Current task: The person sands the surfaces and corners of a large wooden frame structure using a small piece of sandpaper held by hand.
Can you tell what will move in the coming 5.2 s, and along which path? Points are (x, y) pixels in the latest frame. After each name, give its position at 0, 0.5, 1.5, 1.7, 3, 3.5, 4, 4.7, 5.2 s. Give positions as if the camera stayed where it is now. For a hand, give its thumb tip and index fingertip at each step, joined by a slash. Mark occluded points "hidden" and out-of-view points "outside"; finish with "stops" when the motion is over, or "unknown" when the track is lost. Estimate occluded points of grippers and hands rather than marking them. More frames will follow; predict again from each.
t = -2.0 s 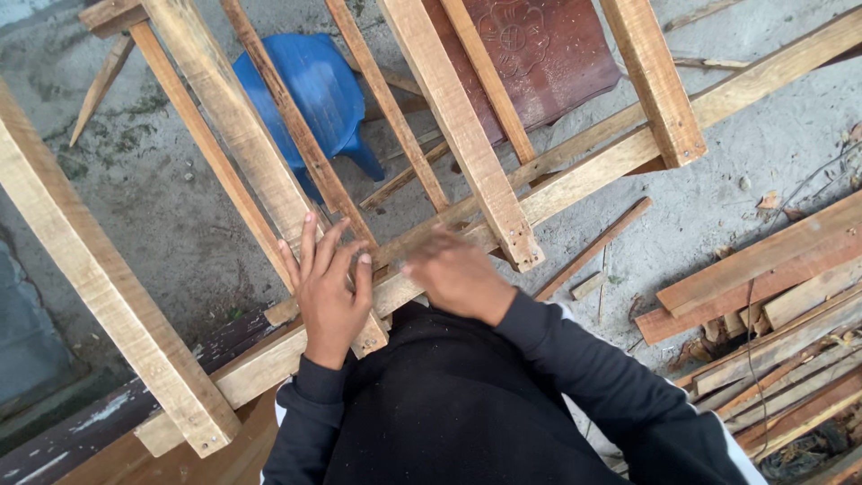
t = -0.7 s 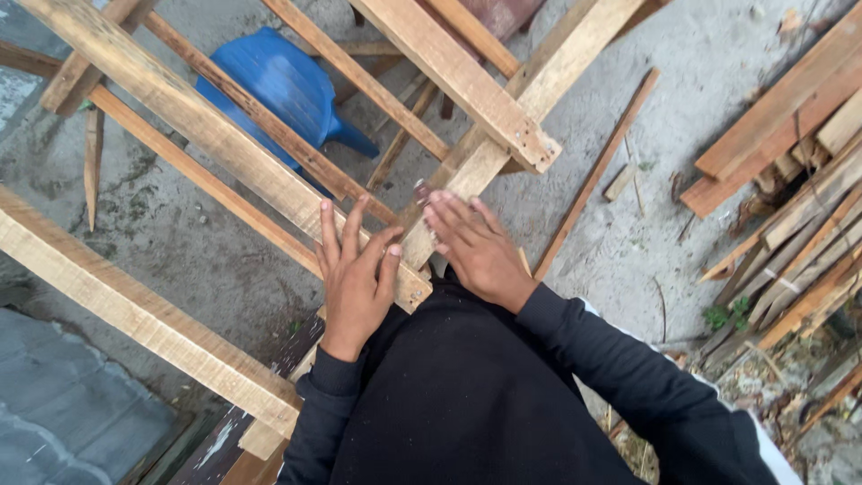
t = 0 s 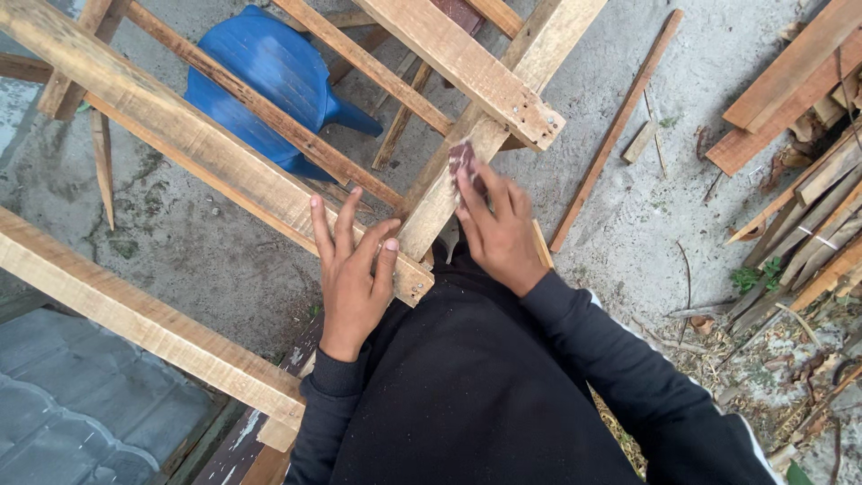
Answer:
small worn maroon sandpaper piece: (462, 162) (492, 162) (490, 185) (449, 231) (449, 198) (486, 212) (453, 197) (435, 175) (446, 238)
left hand: (394, 240)/(399, 227) (391, 242)/(397, 229) (389, 243)/(394, 232) (388, 241)/(393, 230) (424, 242)/(417, 216) (412, 262)/(403, 241) (375, 269)/(377, 259) (387, 260)/(375, 250) (375, 251)/(362, 243)
right hand: (464, 206)/(467, 169) (491, 180)/(497, 173) (499, 167)/(483, 178) (456, 213)/(451, 228) (455, 197)/(460, 189) (465, 202)/(470, 179) (434, 205)/(425, 135) (417, 181)/(392, 124) (437, 244)/(395, 219)

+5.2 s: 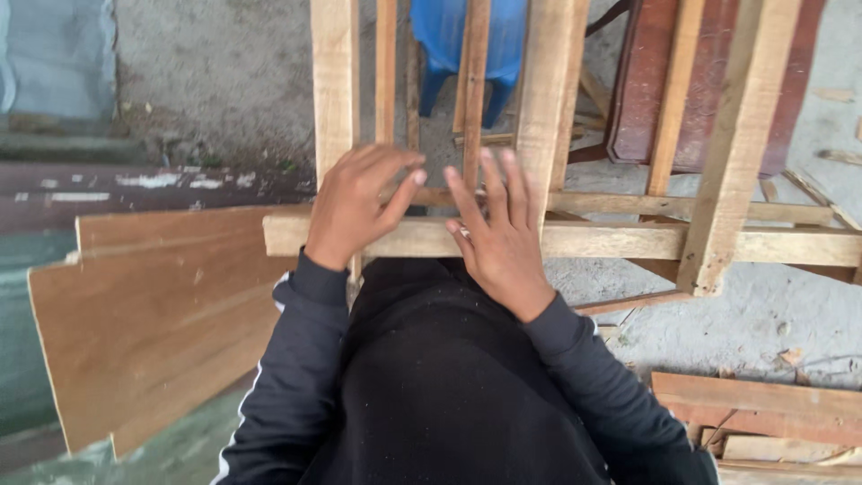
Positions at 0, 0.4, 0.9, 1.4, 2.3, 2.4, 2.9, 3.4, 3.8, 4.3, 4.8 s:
small worn maroon sandpaper piece: (463, 230) (449, 216) hidden hidden hidden hidden hidden (451, 221) (353, 232) (337, 153) (315, 50)
left hand: (419, 178)/(416, 162) (419, 160)/(415, 153) (416, 166)/(419, 156) (436, 165)/(440, 152) (412, 142)/(394, 128) (393, 138)/(380, 126) (372, 122)/(372, 109) (347, 120)/(355, 113) (325, 109)/(360, 116) (318, 78)/(350, 89) (309, 13)/(330, 20)
right hand: (450, 226)/(453, 177) (424, 223)/(452, 201) (450, 207)/(470, 198) (468, 200)/(486, 205) (425, 182)/(436, 205) (456, 168)/(469, 196) (431, 176)/(448, 194) (466, 233)/(494, 227) (363, 234)/(371, 230) (322, 107)/(341, 116) (297, 67)/(332, 72)

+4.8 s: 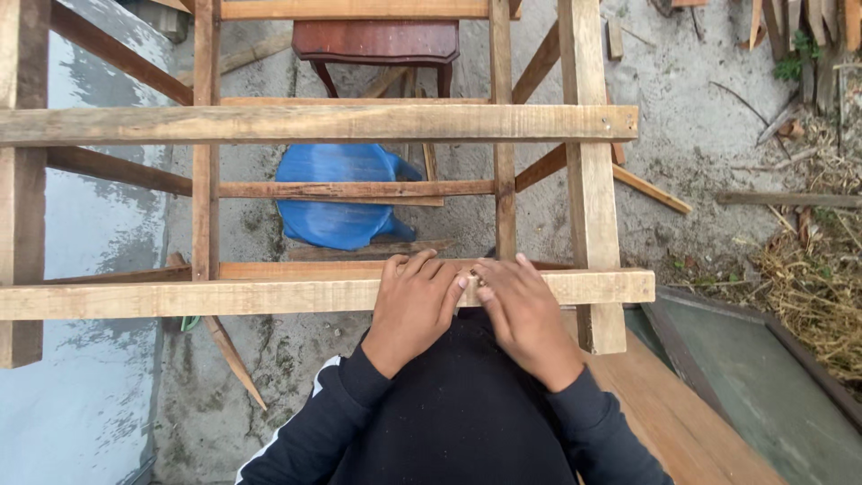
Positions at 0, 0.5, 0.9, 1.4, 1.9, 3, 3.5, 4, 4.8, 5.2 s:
small worn maroon sandpaper piece: (478, 280) (530, 283) (523, 288) (524, 294) (467, 277) hidden (471, 297) (541, 343) (535, 330) (523, 331)
left hand: (462, 280)/(454, 273) (469, 278)/(457, 283) (459, 276)/(456, 277) (416, 275)/(412, 272) (386, 280)/(386, 276) (363, 278)/(351, 306) (373, 274)/(361, 297) (413, 279)/(401, 287) (417, 283)/(409, 288) (418, 286)/(408, 292)
right hand: (497, 288)/(488, 269) (532, 291)/(528, 262) (525, 298)/(521, 270) (518, 297)/(516, 272) (472, 283)/(472, 270) (457, 276)/(466, 294) (452, 320)/(456, 285) (535, 313)/(527, 302) (546, 319)/(539, 303) (533, 314)/(533, 300)

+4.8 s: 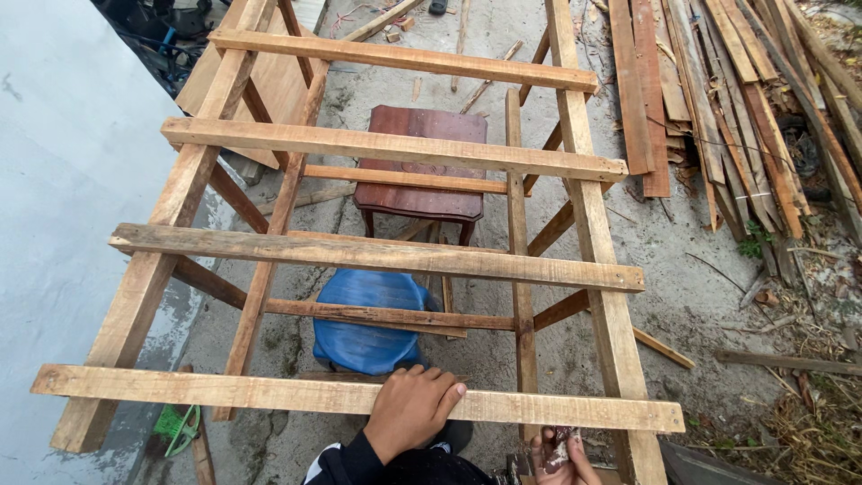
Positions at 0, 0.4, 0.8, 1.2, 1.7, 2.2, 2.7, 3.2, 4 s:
small worn maroon sandpaper piece: (559, 447) (546, 448) (537, 441) (509, 424) (506, 428) (526, 442) (455, 434) (420, 433) (407, 426)
left hand: (461, 385)/(449, 391) (461, 389)/(448, 395) (462, 391)/(445, 400) (463, 390)/(451, 395) (465, 388)/(448, 394) (469, 391)/(452, 394) (399, 379)/(396, 369) (353, 371)/(338, 384) (347, 375)/(337, 382)
right hand: (571, 436)/(562, 417) (556, 429)/(555, 414) (581, 433)/(547, 411) (535, 420)/(521, 391) (503, 432)/(506, 398) (528, 435)/(523, 418) (467, 418)/(461, 394) (427, 424)/(423, 399) (418, 425)/(417, 403)

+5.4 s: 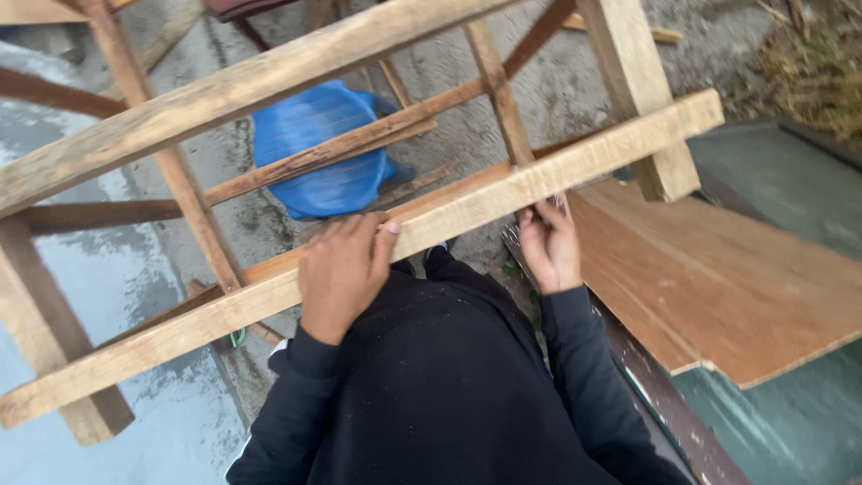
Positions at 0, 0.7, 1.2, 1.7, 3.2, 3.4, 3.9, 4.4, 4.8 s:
small worn maroon sandpaper piece: (545, 209) (495, 199) (484, 205) (424, 215) (407, 250) (383, 265) (345, 292) (351, 296) (324, 308)
left hand: (392, 223)/(383, 222) (391, 222)/(381, 226) (395, 222)/(383, 224) (369, 208)/(367, 205) (328, 239)/(331, 234) (285, 255)/(289, 250) (246, 266)/(249, 259) (256, 273)/(260, 271) (206, 296)/(218, 280)
right hand: (541, 202)/(543, 185) (499, 215)/(490, 185) (494, 227)/(487, 197) (454, 224)/(437, 202) (414, 244)/(394, 228) (397, 260)/(379, 242) (354, 291)/(336, 271) (354, 302)/(339, 292) (317, 313)/(308, 316)

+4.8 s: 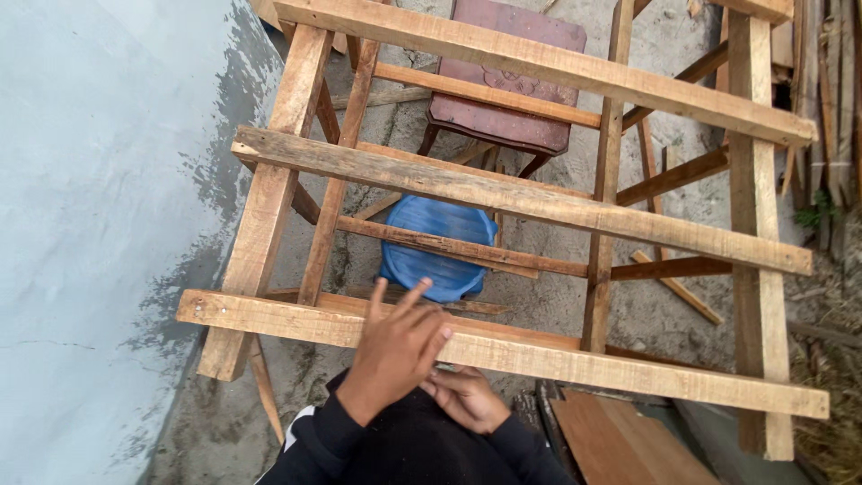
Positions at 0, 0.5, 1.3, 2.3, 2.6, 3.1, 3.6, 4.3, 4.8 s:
small worn maroon sandpaper piece: (444, 368) (401, 365) hidden hidden hidden hidden hidden hidden hidden
left hand: (444, 326)/(440, 315) (348, 310)/(350, 296) (337, 314)/(341, 304) (344, 312)/(334, 323) (341, 310)/(330, 322) (338, 312)/(329, 319) (342, 312)/(330, 321) (347, 314)/(341, 315) (364, 318)/(359, 307)
right hand: (439, 369)/(425, 366) (402, 369)/(391, 346) (336, 358)/(323, 363) (339, 359)/(326, 354) (323, 347)/(310, 353) (314, 353)/(300, 353) (344, 359)/(328, 352) (336, 357)/(328, 334) (374, 357)/(363, 333)

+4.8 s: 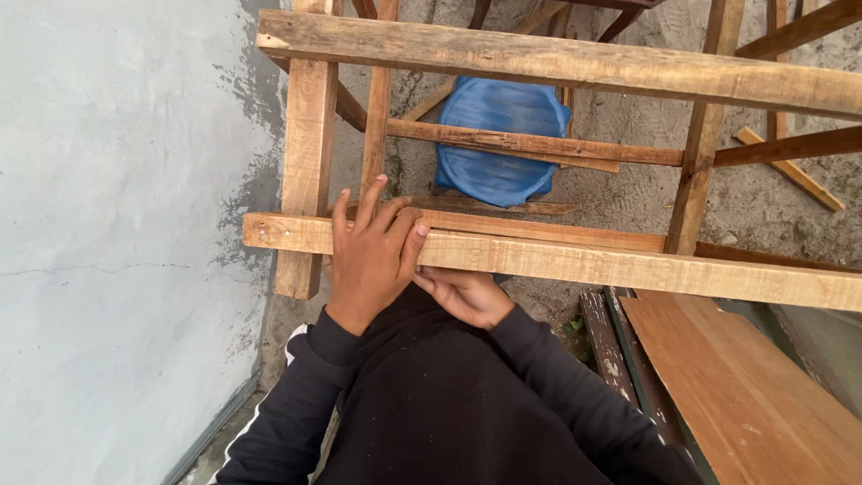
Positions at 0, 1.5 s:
left hand: (424, 224)/(416, 212) (465, 232)/(458, 228)
right hand: (432, 265)/(418, 240) (454, 274)/(445, 242)

